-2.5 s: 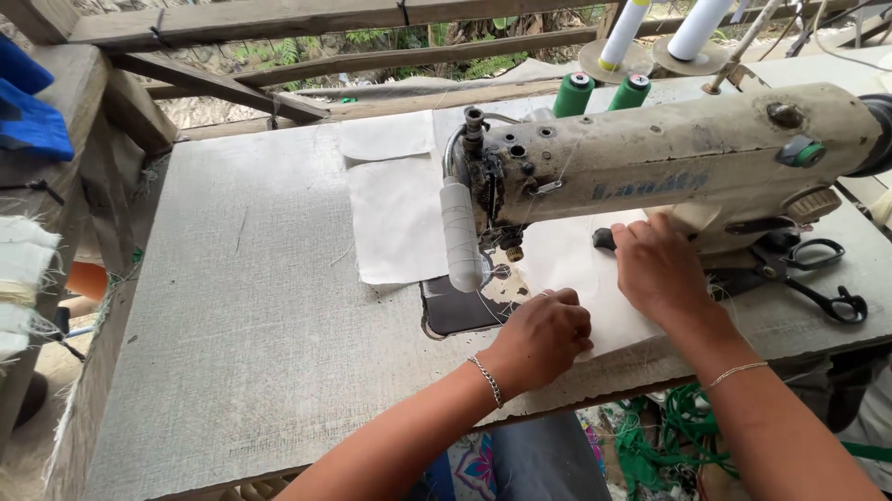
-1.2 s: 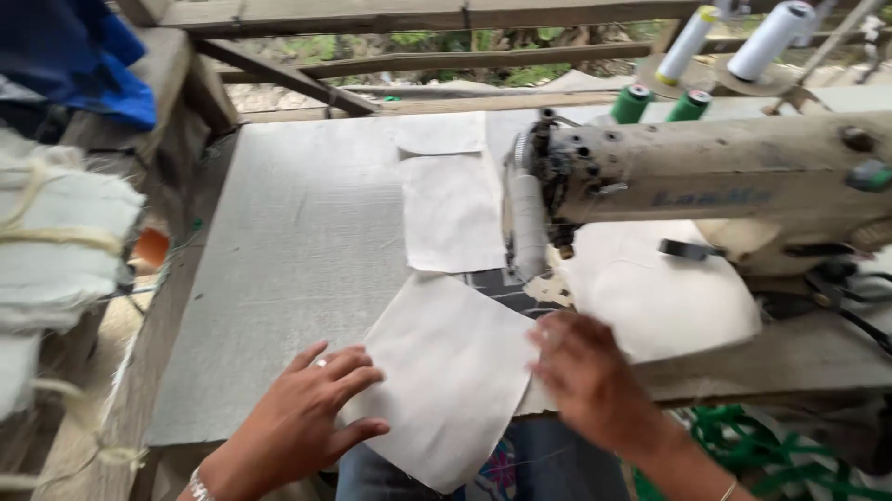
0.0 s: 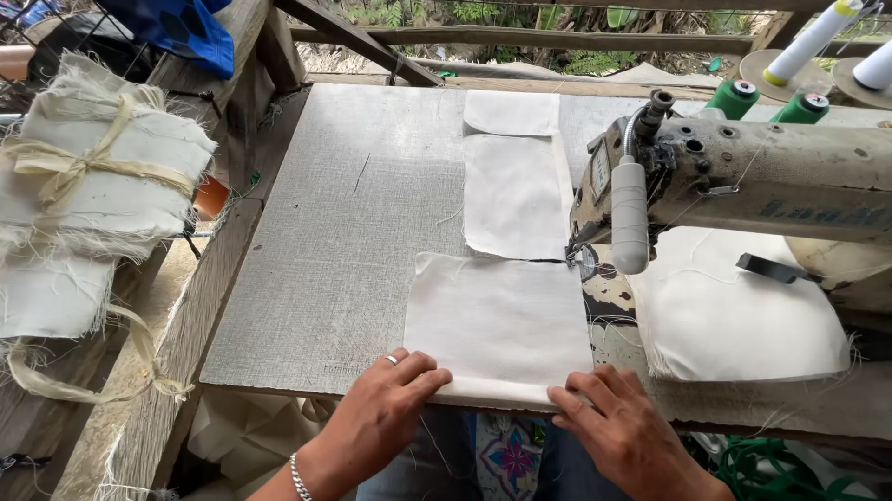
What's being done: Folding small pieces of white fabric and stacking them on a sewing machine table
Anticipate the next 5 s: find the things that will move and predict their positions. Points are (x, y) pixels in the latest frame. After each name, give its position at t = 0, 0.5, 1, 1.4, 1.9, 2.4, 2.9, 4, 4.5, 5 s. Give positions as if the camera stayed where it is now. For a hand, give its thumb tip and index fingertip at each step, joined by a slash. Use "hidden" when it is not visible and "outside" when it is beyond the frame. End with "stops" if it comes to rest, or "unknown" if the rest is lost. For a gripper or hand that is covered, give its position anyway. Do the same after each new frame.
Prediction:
white fabric square: (499, 328) (493, 329) (496, 329) (499, 328) (500, 330) (502, 327) (497, 329) (485, 339) (464, 359) (506, 359)
left hand: (414, 390)/(448, 380) (308, 481)/(300, 421) (469, 405)/(469, 394) (505, 371)/(498, 382) (506, 471)/(494, 475) (467, 404)/(466, 380) (434, 403)/(455, 393) (543, 395)/(544, 370) (530, 404)/(531, 339) (583, 399)/(583, 315)
right hand: (554, 418)/(549, 391) (555, 416)/(550, 388) (557, 416)/(559, 396) (560, 415)/(557, 394) (568, 408)/(561, 396) (561, 412)/(567, 396) (570, 407)/(573, 401) (592, 280)/(612, 280) (648, 339)/(631, 329) (582, 317)/(577, 295)

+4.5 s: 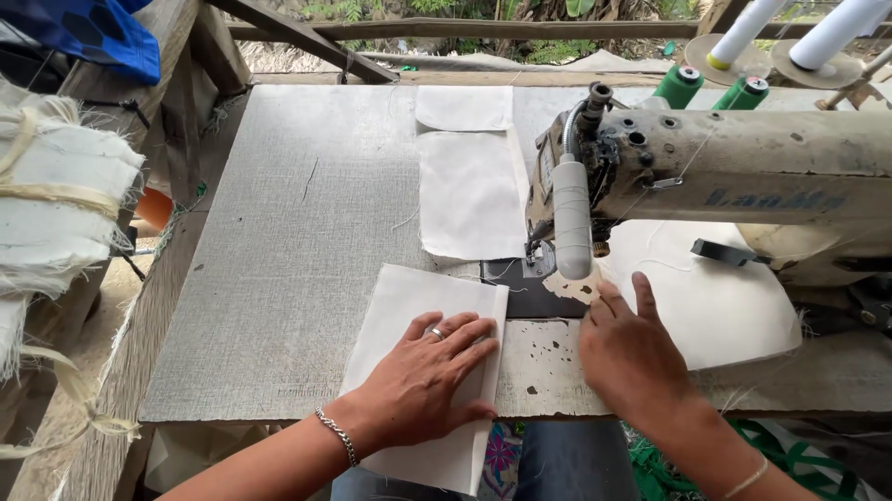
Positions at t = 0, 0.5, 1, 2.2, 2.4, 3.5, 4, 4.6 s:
white fabric square: (425, 373) (470, 367) (480, 350) (484, 333) (484, 334) (477, 210) (468, 199) (467, 197)
left hand: (496, 414)/(493, 345) (548, 404)/(544, 316) (558, 380)/(540, 304) (533, 426)/(547, 389) (525, 449)/(543, 414) (515, 293)/(521, 285) (478, 256)/(486, 236) (528, 312)/(530, 300)
right hand: (611, 333)/(595, 324) (545, 318)/(539, 294) (548, 294)/(553, 293) (552, 430)/(553, 414) (560, 436)/(551, 414) (526, 331)/(547, 291) (630, 349)/(636, 347) (653, 330)/(653, 330)

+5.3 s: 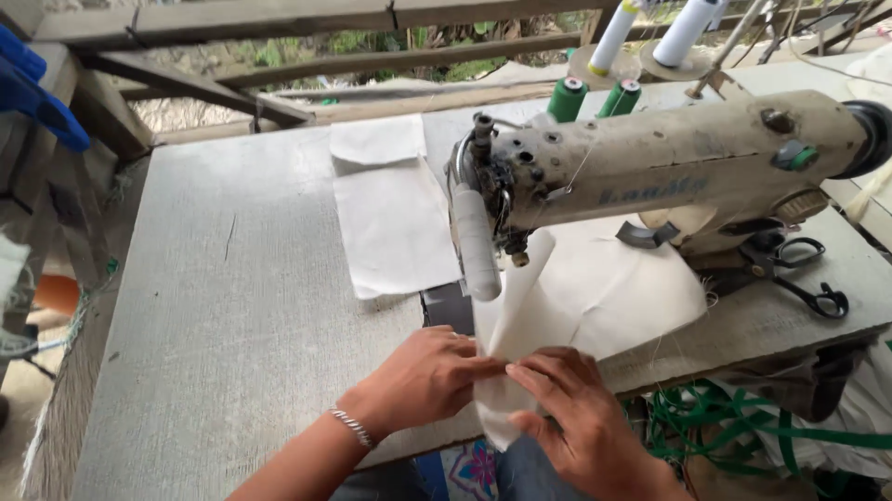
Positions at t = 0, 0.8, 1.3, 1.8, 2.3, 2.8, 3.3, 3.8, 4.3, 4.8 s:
white fabric square: (519, 327) (384, 388) (389, 365) (391, 365) (391, 364) (390, 364) (390, 361) (373, 396) (394, 405) (404, 406)
left hand: (483, 379)/(510, 367) (405, 458)/(400, 393) (334, 412)/(359, 368) (350, 473)/(375, 455) (379, 463)/(368, 453) (339, 456)/(365, 446) (349, 440)/(361, 424) (421, 425)/(430, 422) (455, 411)/(456, 375) (465, 407)/(469, 362)
right hand: (515, 417)/(511, 370) outside/(402, 477) (513, 470)/(563, 453) (477, 423)/(475, 429) (477, 426)/(463, 407) (484, 408)/(473, 393) (479, 394)/(490, 392) (461, 338)/(499, 315) (468, 362)/(463, 333) (475, 347)/(470, 323)

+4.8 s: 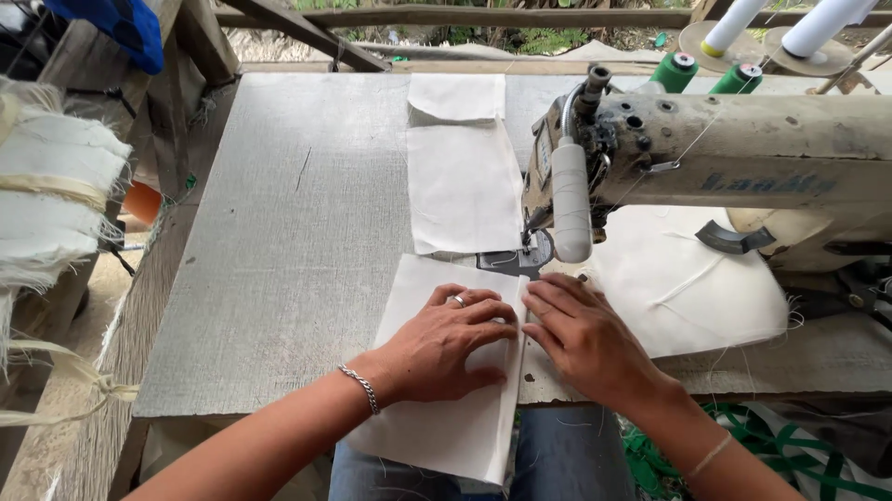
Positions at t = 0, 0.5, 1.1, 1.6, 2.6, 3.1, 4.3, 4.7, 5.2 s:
white fabric square: (443, 366) (482, 349) (484, 333) (482, 328) (477, 319) (477, 309) (472, 188) (471, 187) (472, 194)
left hand: (504, 380)/(515, 338) (534, 347)/(540, 306) (532, 332)/(539, 290) (543, 358)/(544, 343) (517, 435)/(547, 402) (518, 439)/(546, 392) (510, 284)/(522, 262) (509, 285)/(523, 262) (509, 299)/(526, 272)
right hand: (524, 323)/(522, 299) (537, 294)/(533, 266) (543, 277)/(553, 274) (530, 442)/(563, 388) (561, 421)/(550, 401) (549, 419)/(544, 390) (658, 334)/(664, 314) (768, 277)/(825, 246) (784, 304)/(802, 292)

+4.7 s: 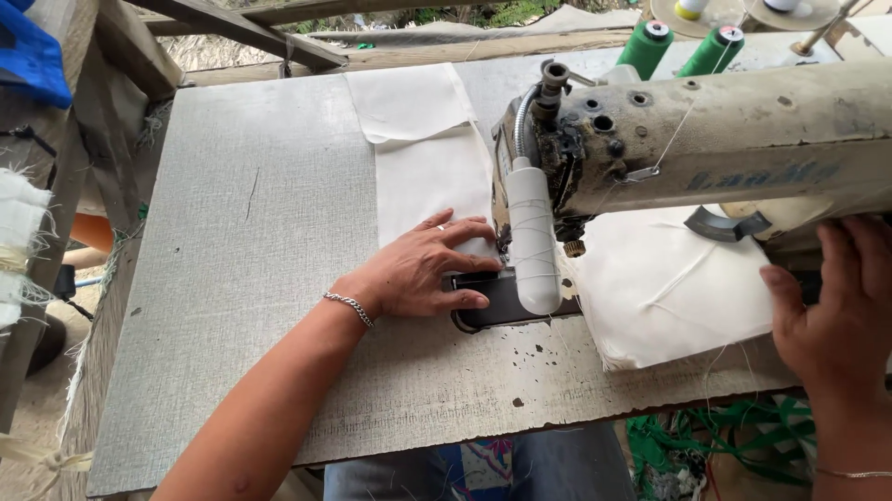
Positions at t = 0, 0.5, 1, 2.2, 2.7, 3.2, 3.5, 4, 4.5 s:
white fabric square: (435, 199) (435, 208) (433, 219) (437, 211) (437, 212) (434, 207) (436, 205) (430, 194) (419, 193)
left hand: (486, 304)/(500, 274) (486, 322)/(504, 286) (488, 337)/(501, 300) (485, 326)/(496, 293) (496, 340)/(508, 287) (493, 332)/(504, 283) (490, 327)/(503, 280) (488, 314)/(500, 265) (455, 265)/(460, 233)
right hand: (766, 266)/(826, 229) (783, 290)/(801, 274) (783, 286)/(800, 273) (769, 309)/(828, 256) (765, 308)/(828, 254) (771, 298)/(826, 253) (767, 297)/(827, 253) (772, 292)/(825, 252) (694, 306)/(706, 305)

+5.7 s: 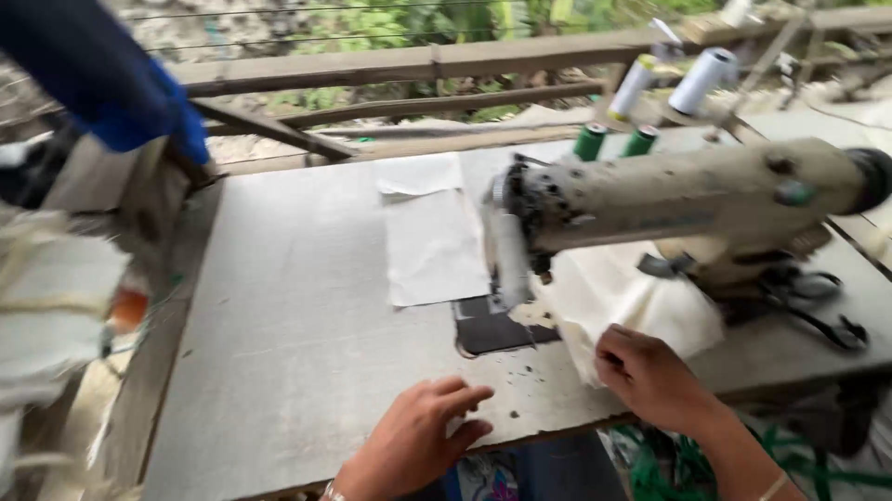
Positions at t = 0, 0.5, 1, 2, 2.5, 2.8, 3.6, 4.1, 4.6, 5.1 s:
white fabric square: (630, 306) (603, 365) (441, 399) (383, 364) (394, 366) (388, 359) (403, 373) (410, 376) stops
left hand: (493, 422)/(495, 391) (548, 436)/(595, 386) (346, 454)/(388, 427) (385, 465)/(411, 409) outside outside/(389, 457) (389, 468)/(390, 437) (358, 450)/(376, 437) (368, 457)/(377, 455) (373, 444)/(362, 454)
right hand: (597, 360)/(609, 374) (563, 442)/(567, 440) (499, 464)/(490, 398) unknown

